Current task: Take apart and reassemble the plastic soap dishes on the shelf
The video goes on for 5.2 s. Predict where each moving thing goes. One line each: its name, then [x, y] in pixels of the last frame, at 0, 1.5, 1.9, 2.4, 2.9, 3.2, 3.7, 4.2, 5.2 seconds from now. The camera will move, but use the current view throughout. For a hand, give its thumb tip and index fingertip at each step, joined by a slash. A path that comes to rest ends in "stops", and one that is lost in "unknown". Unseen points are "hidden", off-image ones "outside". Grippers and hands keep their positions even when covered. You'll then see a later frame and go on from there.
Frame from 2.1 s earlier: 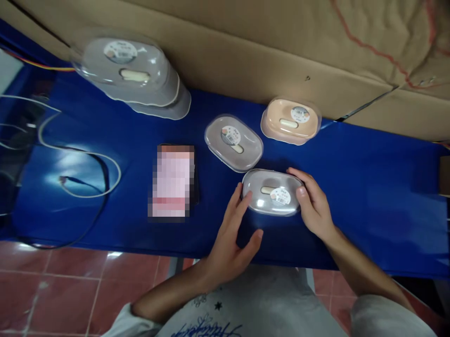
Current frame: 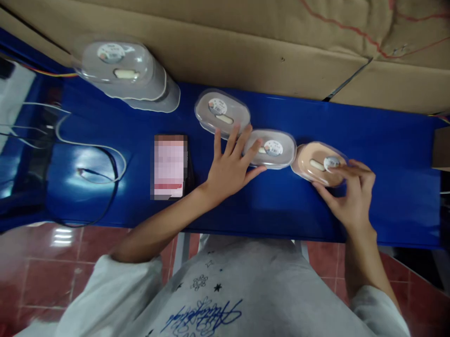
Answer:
peach slotted soap tray: [318, 165] [255, 200] [257, 202] [251, 194] [258, 188] [264, 181] [259, 176] [259, 176] [255, 185]
clear lid with sticker: [323, 164] [268, 168] [260, 162] [263, 143] stops
cream soap dish base: hidden [255, 198] [256, 200] [250, 194] [254, 209] [259, 206] [249, 215] [254, 205] [223, 182]
grey slotted soap tray: [269, 151] [269, 123] stops
clear lid with sticker: [271, 148] [271, 117] stops
left hand: [267, 169]/[265, 141] [245, 219]/[246, 183] [243, 216]/[250, 188] [247, 215]/[246, 178] [242, 209]/[247, 178] [242, 211]/[252, 211] [245, 230]/[241, 230] [229, 195]/[251, 188] [219, 166]/[237, 163]
right hand: [313, 186]/[327, 168] [275, 185]/[276, 164] [278, 176]/[270, 164] [260, 217]/[252, 194] [270, 209]/[261, 191] [272, 199]/[266, 184] [264, 243]/[255, 209] [277, 235]/[272, 218] [265, 207]/[258, 198]

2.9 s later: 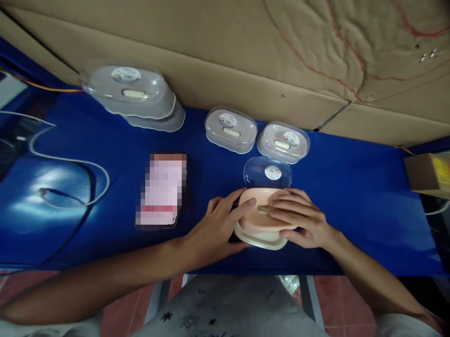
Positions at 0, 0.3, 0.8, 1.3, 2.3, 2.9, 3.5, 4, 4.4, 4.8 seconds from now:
peach slotted soap tray: [264, 210] [271, 202] [264, 197] [264, 197] [262, 207] [247, 198] [251, 204] stops
clear lid with sticker: [267, 173] [267, 173] [267, 173] [267, 173] [267, 173] [267, 173] [278, 174] [251, 199] [252, 206] [250, 206]
cream soap dish base: [260, 235] [266, 232] [256, 244] [263, 230] [227, 203] [246, 198] [250, 204] hidden hidden hidden
left hand: [244, 237]/[253, 199] [246, 239]/[259, 239] [254, 264]/[248, 263] [238, 218]/[260, 210] [225, 185]/[242, 183] [234, 194]/[238, 185] [245, 218]/[239, 181] [247, 223]/[247, 184] [235, 193]/[249, 182] [231, 188]/[249, 184]
right hand: [278, 234]/[270, 213] [279, 223]/[274, 206] [276, 280]/[263, 235] [290, 268]/[283, 246] [272, 232]/[266, 221] [286, 199]/[288, 171] [289, 190]/[291, 168] [278, 224]/[277, 195] [274, 230]/[275, 209] [274, 231]/[273, 206]

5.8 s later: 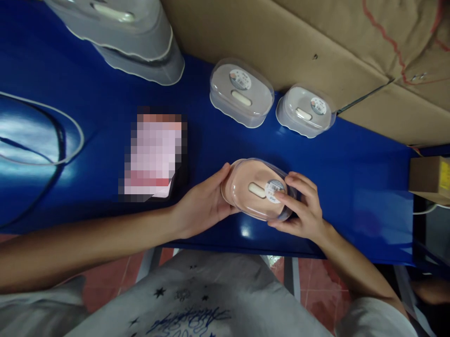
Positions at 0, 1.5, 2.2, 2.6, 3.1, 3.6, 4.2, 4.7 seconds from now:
peach slotted soap tray: [257, 189] [265, 193] [270, 199] [266, 200] [260, 208] [260, 207] [260, 195] [262, 198]
clear lid with sticker: [262, 191] [270, 205] [275, 213] [273, 210] [262, 218] [264, 218] [265, 211] [266, 214]
left hand: [234, 160]/[260, 172] [246, 231]/[256, 174] [255, 233]/[266, 189] [245, 193]/[267, 177] [245, 174]/[267, 194] [244, 171]/[265, 192] [257, 237]/[270, 185] [255, 254]/[269, 182]
right hand: [267, 222]/[279, 194] [281, 228]/[293, 167] [297, 234]/[301, 171] [298, 214]/[297, 174] [269, 243]/[279, 218] [269, 244]/[293, 195] [267, 223]/[297, 189] [270, 216]/[299, 190]

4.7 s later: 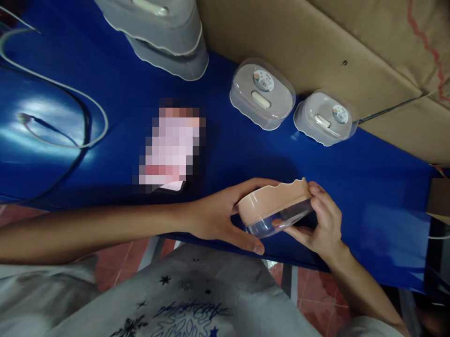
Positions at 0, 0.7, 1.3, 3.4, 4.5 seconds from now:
peach slotted soap tray: [274, 202] [272, 203] [272, 203] [267, 215] [265, 192]
clear lid with sticker: [279, 220] [278, 220] [278, 219] [282, 224] [280, 200]
left hand: [264, 260]/[283, 186] [267, 266]/[288, 193] [268, 261]/[284, 191] [262, 213]/[280, 200] [258, 189]/[288, 190]
right hand: [278, 221]/[315, 199] [280, 220]/[307, 213] [275, 220]/[292, 211] [295, 260]/[298, 188] [277, 231]/[303, 179]

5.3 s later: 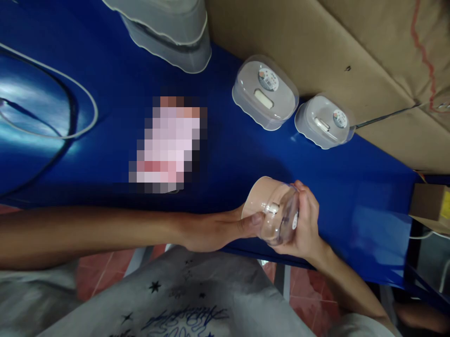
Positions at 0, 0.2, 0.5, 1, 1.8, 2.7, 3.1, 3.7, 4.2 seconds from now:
peach slotted soap tray: [267, 208] [273, 197] [269, 168] [258, 143] [260, 142] [260, 142] [260, 142] [258, 141] [256, 175]
clear lid with sticker: [283, 216] [287, 205] [276, 170] [261, 139] [263, 138] [263, 138] [263, 138] [262, 137] [261, 172]
grey slotted soap tray: [323, 124] [323, 124] [323, 124] [325, 141] [282, 227] [294, 209] [313, 186] [364, 198] [364, 198]
clear lid with sticker: [328, 119] [328, 119] [328, 119] [329, 137] [320, 167] [327, 153] stops
cream soap dish base: hidden hidden hidden hidden [289, 228] [285, 244] [279, 228] [293, 254] [293, 254]
left hand: [279, 213]/[303, 226] [266, 196]/[281, 177] [255, 217]/[293, 195] [251, 192]/[277, 167] [258, 242]/[271, 194] [257, 246]/[272, 205] [254, 242]/[270, 215] [245, 233]/[247, 237] [252, 202]/[232, 151]
right hand: [261, 243]/[301, 194] [267, 228]/[303, 185] [264, 199]/[285, 154] [312, 157]/[330, 130] [307, 185]/[319, 158] [294, 230]/[294, 215] [304, 204]/[302, 185] [253, 149]/[254, 106] [258, 194]/[250, 157]

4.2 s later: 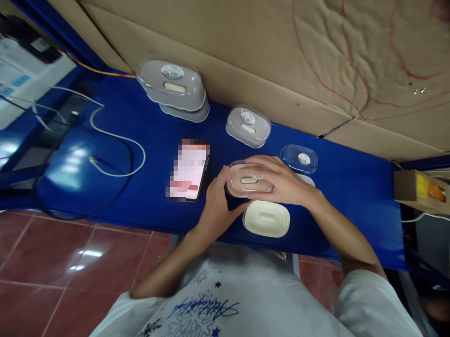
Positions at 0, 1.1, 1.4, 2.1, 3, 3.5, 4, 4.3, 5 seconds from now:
peach slotted soap tray: [249, 182] [250, 178] [251, 179] [239, 177] [239, 177] [238, 177] [243, 203] [243, 199] [242, 193]
clear lid with sticker: [250, 179] [261, 153] [261, 153] [261, 153] [261, 153] [261, 153] [261, 153] [261, 153] [253, 167]
cream soap dish base: hidden [249, 198] [246, 205] [246, 216] [242, 212] [240, 214] [222, 204] [241, 199] [242, 194]
cream soap dish base: [266, 219] [266, 219] [266, 219] [266, 219] [289, 220] [301, 219] stops
left hand: [249, 202]/[228, 168] [248, 215]/[228, 179] [240, 221]/[233, 189] [239, 233]/[238, 207] [230, 229]/[237, 214] [237, 231]/[227, 201] [244, 227]/[213, 187] [233, 204]/[229, 184] [222, 193]/[232, 186]
right hand: [250, 193]/[240, 170] [258, 187]/[246, 182] [254, 190]/[246, 184] [240, 203]/[234, 181] [298, 228]/[290, 217] [249, 196]/[240, 186] [261, 225]/[247, 215] [262, 217]/[248, 205] [254, 188]/[252, 159]

